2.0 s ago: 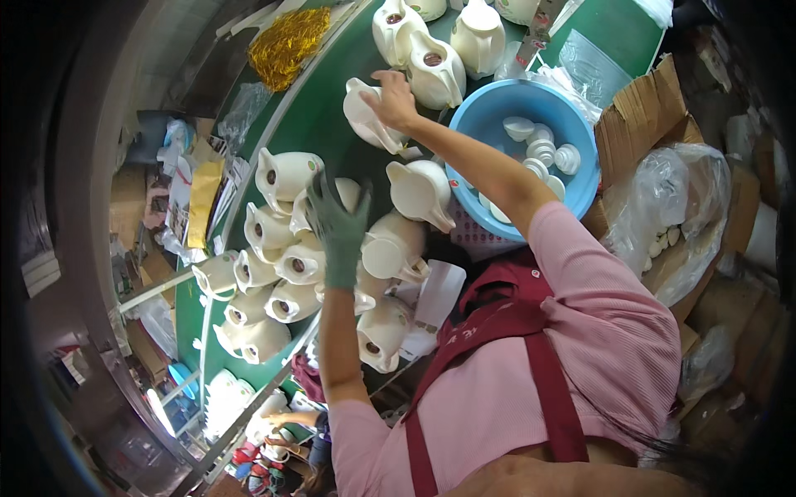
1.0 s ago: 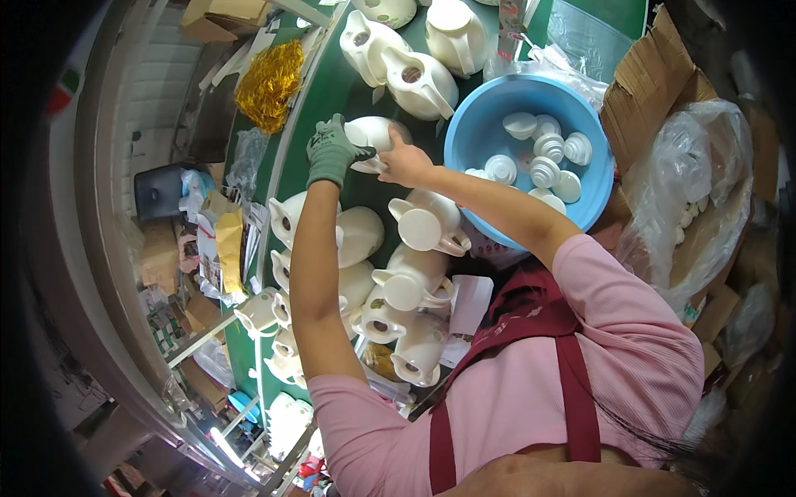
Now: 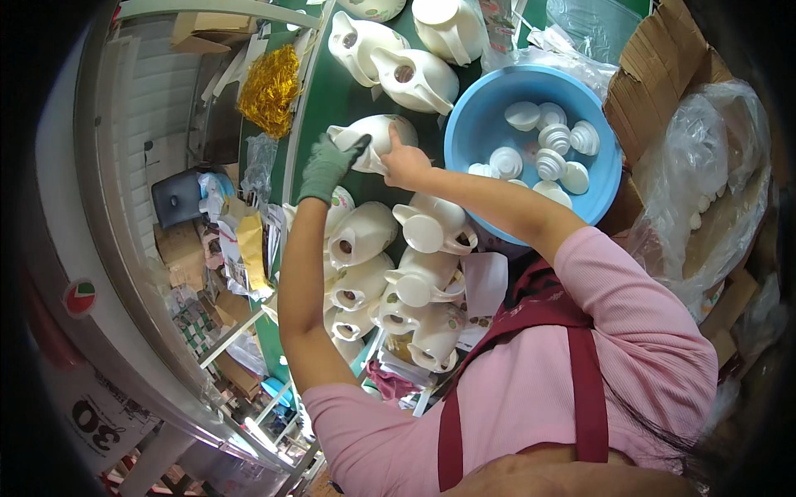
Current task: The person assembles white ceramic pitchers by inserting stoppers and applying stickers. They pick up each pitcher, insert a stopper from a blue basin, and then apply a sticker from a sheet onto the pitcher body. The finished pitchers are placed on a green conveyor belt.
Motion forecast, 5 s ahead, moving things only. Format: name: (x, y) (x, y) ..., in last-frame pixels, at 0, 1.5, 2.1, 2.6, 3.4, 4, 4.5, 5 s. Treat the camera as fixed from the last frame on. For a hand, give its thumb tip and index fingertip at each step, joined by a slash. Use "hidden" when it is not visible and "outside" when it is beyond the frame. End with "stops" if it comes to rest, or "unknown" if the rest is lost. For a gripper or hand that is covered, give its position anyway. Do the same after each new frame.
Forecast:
white pitcher with leaf print: (417, 80) (397, 89) (421, 78) (416, 75) (414, 76) (418, 73) (422, 66) (409, 68)
left hand: (367, 147)/(325, 131) (329, 50)/(338, 25) (435, 156)/(422, 130) (415, 136)/(398, 114) (408, 61)/(371, 41) (409, 63)/(365, 27) (425, 70)/(382, 22) (409, 74)/(379, 51)
right hand: (390, 181)/(387, 170) (403, 81)/(403, 71) (466, 111)/(461, 101) (481, 129)/(478, 119) (420, 100)/(426, 84) (417, 98)/(426, 84) (420, 96)/(426, 80) (423, 98)/(424, 77)

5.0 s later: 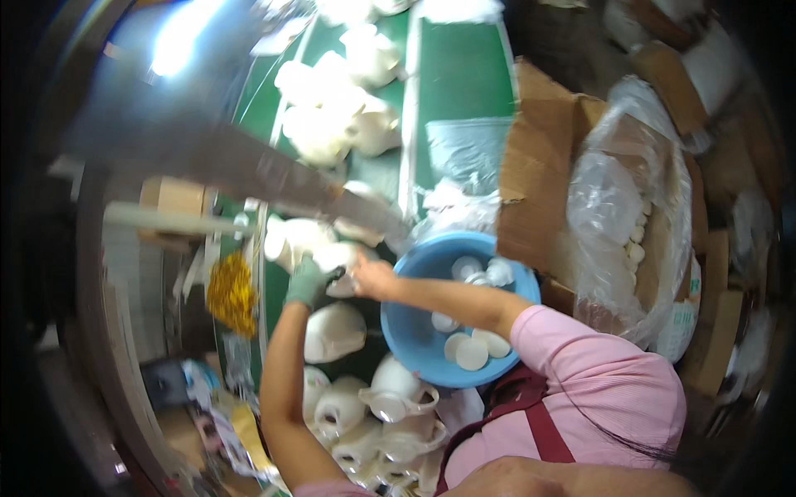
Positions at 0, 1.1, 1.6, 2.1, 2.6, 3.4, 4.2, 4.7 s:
white pitcher with leaf print: (294, 240) (284, 271) (291, 291) stops
left hand: (341, 272)/(313, 254) (284, 264)/(249, 271) (281, 287)/(256, 293) (283, 295)/(244, 273) (258, 265)/(259, 264) (329, 344)/(308, 307) (330, 335)/(302, 312) (298, 313)/(289, 347)
right hand: (358, 288)/(355, 268) (306, 264)/(306, 256) (301, 310)/(308, 296) (300, 310)/(308, 294) (302, 308)/(306, 290) (320, 317)/(323, 301) (342, 336)/(348, 324) (340, 341)/(345, 330)

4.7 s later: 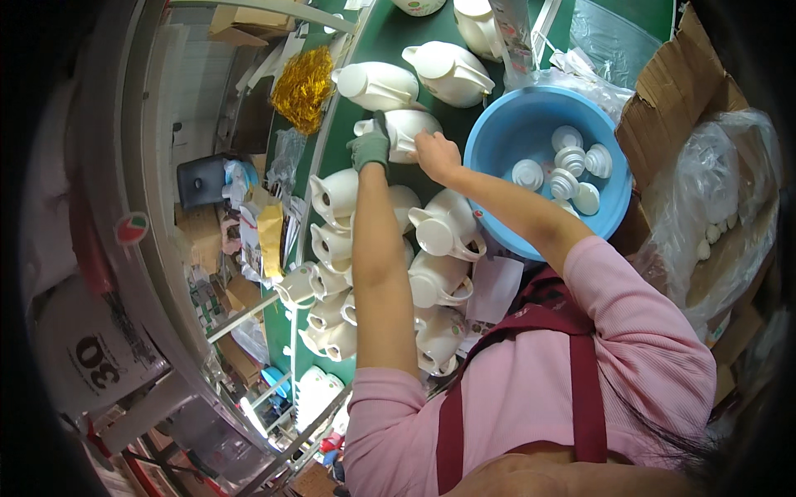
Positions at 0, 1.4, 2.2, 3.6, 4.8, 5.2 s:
white pitcher with lid: (404, 134) (409, 128) (405, 129) (419, 116) (408, 119) (407, 122)
left hand: (375, 114)/(350, 149) (395, 124)/(366, 124) (385, 128)/(368, 92) (427, 85)/(401, 77) (416, 146)/(397, 117) (454, 237)/(424, 206)
right hand: (410, 155)/(419, 145) (406, 155)/(419, 143) (409, 152)/(421, 141) (424, 128)/(441, 121) (430, 139)/(436, 121) (470, 257)/(475, 244)

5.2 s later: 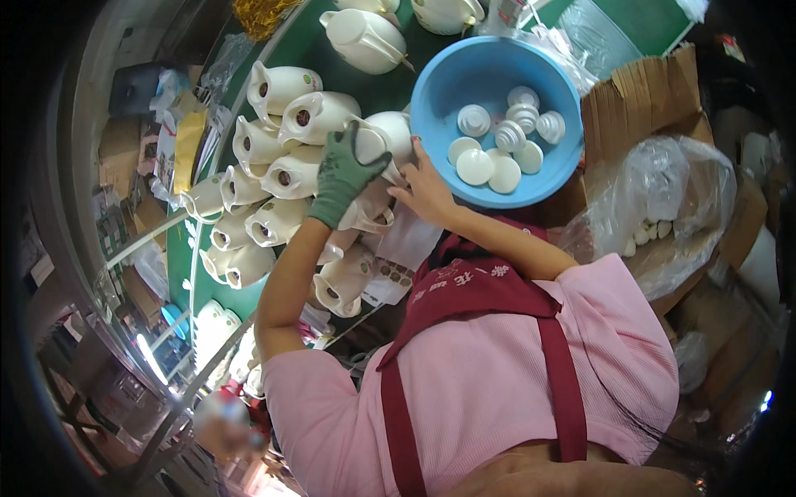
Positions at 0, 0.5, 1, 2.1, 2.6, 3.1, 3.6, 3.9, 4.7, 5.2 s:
white pitcher with lid: (383, 142) (382, 144) (377, 137) (384, 140) (382, 146) (370, 72) (372, 61) stops
left hand: (383, 162)/(358, 123) (377, 165)/(366, 110) (379, 154)/(357, 108) (360, 152)/(383, 128) (365, 152)/(386, 132) (388, 120)/(381, 101) (358, 230)/(344, 188) (355, 220)/(329, 185) (342, 227)/(323, 179) (354, 214)/(327, 183)
right hand: (395, 187)/(403, 175) (389, 177)/(397, 170) (385, 165)/(395, 141) (393, 174)/(398, 153) (396, 180)/(401, 159) (373, 105)/(386, 97) (373, 154)/(380, 132) (369, 233)/(377, 222) (368, 226)/(371, 221) (369, 225)/(368, 219)

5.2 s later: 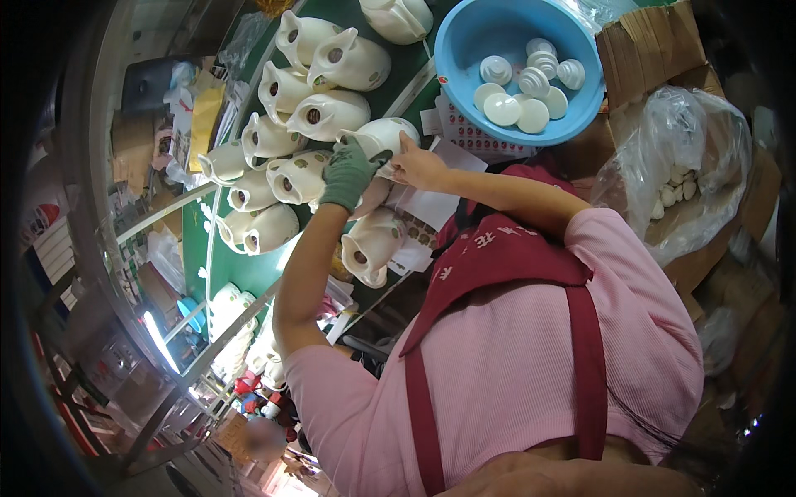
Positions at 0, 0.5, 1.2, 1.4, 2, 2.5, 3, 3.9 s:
white pitcher with lid: (384, 145) (389, 145) (388, 129) (387, 38) outside outside stops
white pitcher without lid: (369, 196) (369, 196) (369, 196) (369, 196) (354, 188) (331, 214) (325, 228) (312, 240)
sheet of red stickers: (438, 199) (438, 199) (438, 199) (438, 199) (438, 199) (438, 199) (438, 199) (439, 220)
left hand: (382, 161)/(352, 131) (388, 163)/(361, 129) (366, 135)/(354, 94) (286, 165)/(249, 156) (375, 207)/(330, 184) (342, 217)/(302, 205) (337, 233)/(304, 215) (396, 229)/(387, 217)
right hand: (396, 176)/(396, 170) (395, 184)/(400, 165) (414, 141)/(408, 124) (417, 38)/(407, 28) (324, 16)/outside (376, 53)/(357, 38) (442, 157)/(429, 151) (422, 197)/(402, 180)

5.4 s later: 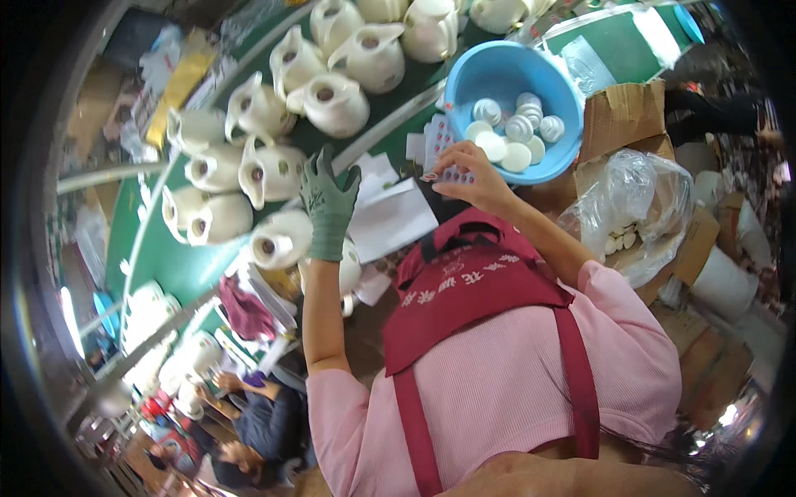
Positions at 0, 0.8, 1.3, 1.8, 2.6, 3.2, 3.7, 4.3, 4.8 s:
white pitcher without lid: (371, 57) (401, 31) (442, 204) (440, 202) (441, 194) (401, 63) stops
white pitcher without lid: (336, 25) (336, 25) (336, 25) (336, 25) (336, 25) (336, 25) (345, 18) (419, 167) (437, 203)
small red oval sticker: (429, 178) hidden hidden (484, 223) (478, 213) hidden hidden hidden hidden
left hand: (359, 168)/(331, 145) (389, 15)/outside (415, 137)/(434, 132) (394, 124)/(417, 108) (420, 127)/(430, 115) (388, 40)/(381, 21) (323, 33)/(320, 4) (385, 126)/(387, 102) (416, 149)/(417, 139)
right hand: (440, 191)/(440, 174) (507, 127)/(514, 123) (518, 161)/(512, 159) (488, 217)/(493, 214) (478, 193)/(511, 127) (506, 143)/(518, 122) (509, 126)/(521, 115) (535, 140)/(542, 120) (494, 225)/(490, 201)

